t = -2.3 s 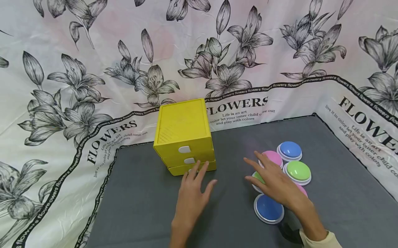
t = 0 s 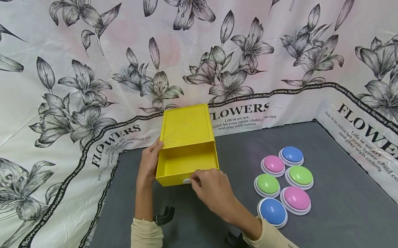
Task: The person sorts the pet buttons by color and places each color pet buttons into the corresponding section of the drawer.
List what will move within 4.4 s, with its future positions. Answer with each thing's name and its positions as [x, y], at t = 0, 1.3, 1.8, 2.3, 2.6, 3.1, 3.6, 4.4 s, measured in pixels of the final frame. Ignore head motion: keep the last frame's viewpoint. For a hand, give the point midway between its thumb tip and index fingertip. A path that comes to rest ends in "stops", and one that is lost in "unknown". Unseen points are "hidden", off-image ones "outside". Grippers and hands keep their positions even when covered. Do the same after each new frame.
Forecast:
pink pet button: [273, 165] [270, 164] [270, 163] [253, 143] [226, 138] [175, 157] [171, 165] [171, 167]
right hand: [194, 180] [268, 161] [267, 164] [250, 140] [224, 136] [174, 158] [170, 165] [170, 166]

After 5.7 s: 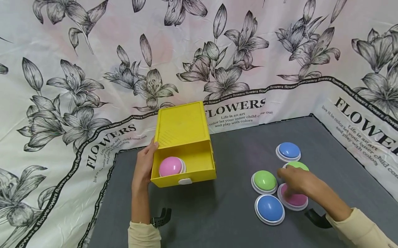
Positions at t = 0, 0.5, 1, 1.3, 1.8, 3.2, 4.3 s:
pink pet button: [293, 197] [291, 192] [290, 188] [282, 168] [255, 145] [191, 159] [197, 160]

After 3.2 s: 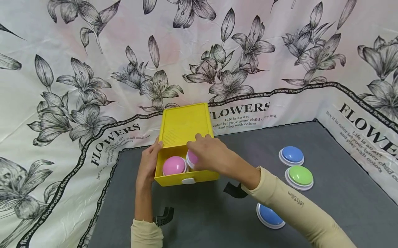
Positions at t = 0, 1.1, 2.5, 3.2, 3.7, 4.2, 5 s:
yellow drawer with white handle: [187, 172] [187, 172] [188, 152] stops
yellow drawer with white handle: hidden hidden [192, 163] [193, 178] [194, 185] stops
blue pet button: [271, 214] [271, 214] [271, 214] [271, 214] [271, 214] [235, 198] [183, 175]
right hand: [195, 161] [198, 172] [196, 163] [201, 196] [245, 205] unknown

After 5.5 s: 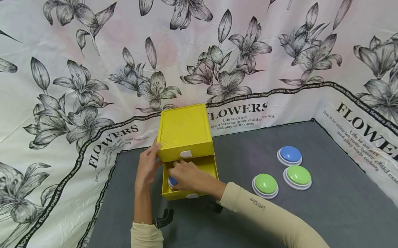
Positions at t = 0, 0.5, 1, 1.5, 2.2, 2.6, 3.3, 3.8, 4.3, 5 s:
yellow drawer with white handle: [188, 193] [188, 193] [188, 193] [188, 193] [188, 193] [188, 193] [188, 193] [188, 193] [193, 183] [189, 164]
blue pet button: [290, 156] [290, 156] [290, 156] [286, 155] [286, 153] [259, 143] [203, 169] [201, 177] [204, 175] hidden
right hand: [176, 182] [174, 177] [230, 129] [281, 147] [284, 151] [258, 143] [201, 171] [201, 176] [202, 189] [194, 165]

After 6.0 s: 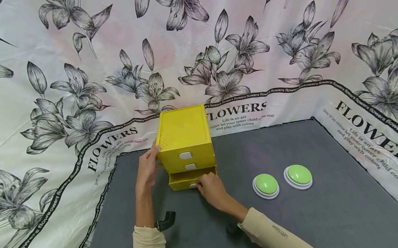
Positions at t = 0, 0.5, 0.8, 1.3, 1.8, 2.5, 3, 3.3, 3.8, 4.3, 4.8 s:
yellow drawer with white handle: [192, 181] [194, 189] [193, 197] stops
green pet button: [266, 185] [266, 185] [266, 185] [264, 185] [262, 183] [188, 184] [181, 191] [181, 190] stops
right hand: [199, 184] [202, 209] [216, 187] [258, 182] [258, 182] [186, 182] [181, 191] [181, 192] [208, 176] [264, 158] [289, 174]

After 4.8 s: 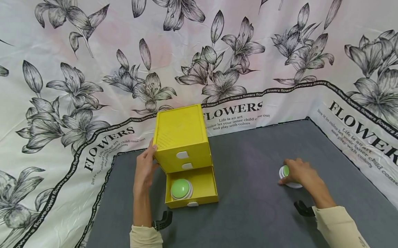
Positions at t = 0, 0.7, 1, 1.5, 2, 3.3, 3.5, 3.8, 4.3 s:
yellow drawer with white handle: [193, 191] [193, 191] [193, 191] [193, 191] [193, 191] [192, 193] [192, 193] [191, 191] [189, 178]
green pet button: [291, 174] [288, 173] [276, 169] [238, 170] [202, 181] [203, 185] [203, 185] [203, 185] hidden
right hand: [284, 172] [283, 171] [271, 167] [234, 169] [200, 184] [200, 201] [201, 202] [203, 200] [202, 179]

